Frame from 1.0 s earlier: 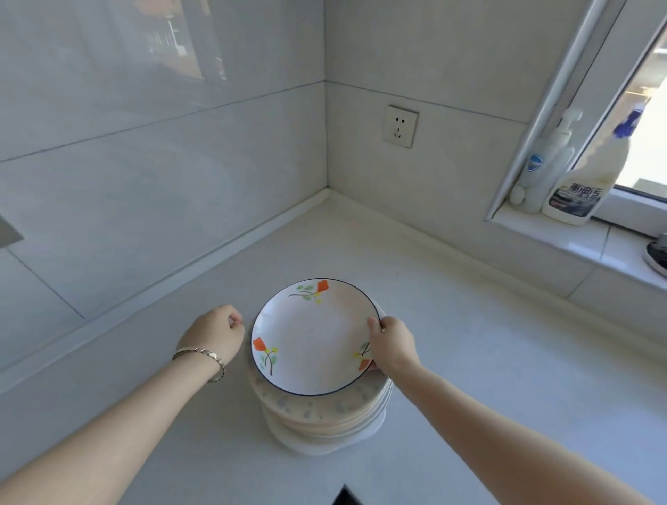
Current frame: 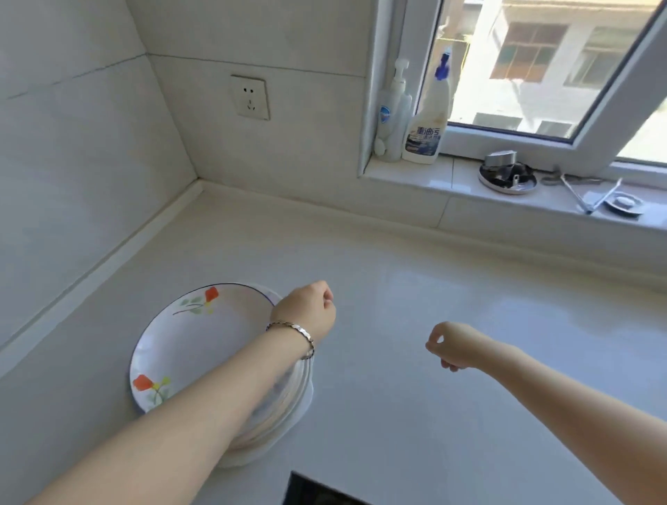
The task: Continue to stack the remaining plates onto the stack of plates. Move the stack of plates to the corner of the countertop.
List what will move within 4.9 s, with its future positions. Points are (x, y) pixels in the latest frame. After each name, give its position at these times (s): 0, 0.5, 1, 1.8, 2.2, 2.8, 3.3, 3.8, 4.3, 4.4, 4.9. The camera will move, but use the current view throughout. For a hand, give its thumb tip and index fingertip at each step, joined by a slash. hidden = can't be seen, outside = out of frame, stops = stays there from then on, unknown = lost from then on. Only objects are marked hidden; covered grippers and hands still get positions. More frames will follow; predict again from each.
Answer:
white plate with orange flowers and blue rim: hidden outside outside outside (546, 293) (212, 330) (193, 351) (197, 353) (218, 346) (218, 346) (216, 328)
stack of plates: (229, 380) (229, 380) (229, 380) (229, 380) (229, 380) (229, 380) (229, 380) (229, 380) (242, 369) (242, 368) (240, 350)
left hand: (322, 298)/(327, 298) (544, 337)/(544, 343) outside (561, 339)/(560, 347) (384, 313)/(384, 313) (70, 378)/(87, 375) (93, 392)/(111, 386) (110, 403)/(123, 393) (201, 454)/(203, 445) (206, 457)/(207, 444) (218, 434)/(217, 419)
right hand: (435, 342)/(437, 353) outside outside outside (549, 317)/(552, 318) (291, 317)/(288, 322) (275, 328)/(278, 353) (283, 308)/(309, 342) (315, 391)/(311, 392) (314, 395)/(309, 393) (314, 377)/(305, 372)

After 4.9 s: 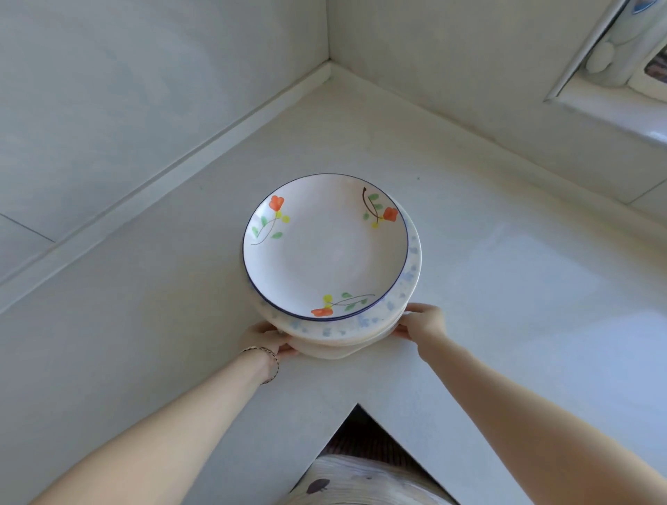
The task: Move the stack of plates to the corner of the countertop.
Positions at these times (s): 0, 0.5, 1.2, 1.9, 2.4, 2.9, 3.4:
white plate with orange flowers and blue rim: (325, 246) (333, 164) (331, 71) (333, 49) (334, 50) (334, 45) (336, 36)
stack of plates: (331, 271) (338, 193) (333, 109) (334, 94) (334, 94) (335, 85) (337, 76)
left hand: (294, 341)/(296, 329) (306, 254)/(305, 244) (318, 165)/(314, 156) (324, 153)/(320, 144) (315, 145)/(315, 145) (285, 72)/(287, 96) (285, 52)/(276, 54)
right hand: (398, 325)/(391, 317) (391, 234)/(389, 225) (382, 137)/(379, 132) (373, 139)/(371, 135) (377, 135)/(374, 138) (386, 82)/(373, 92) (389, 50)/(391, 48)

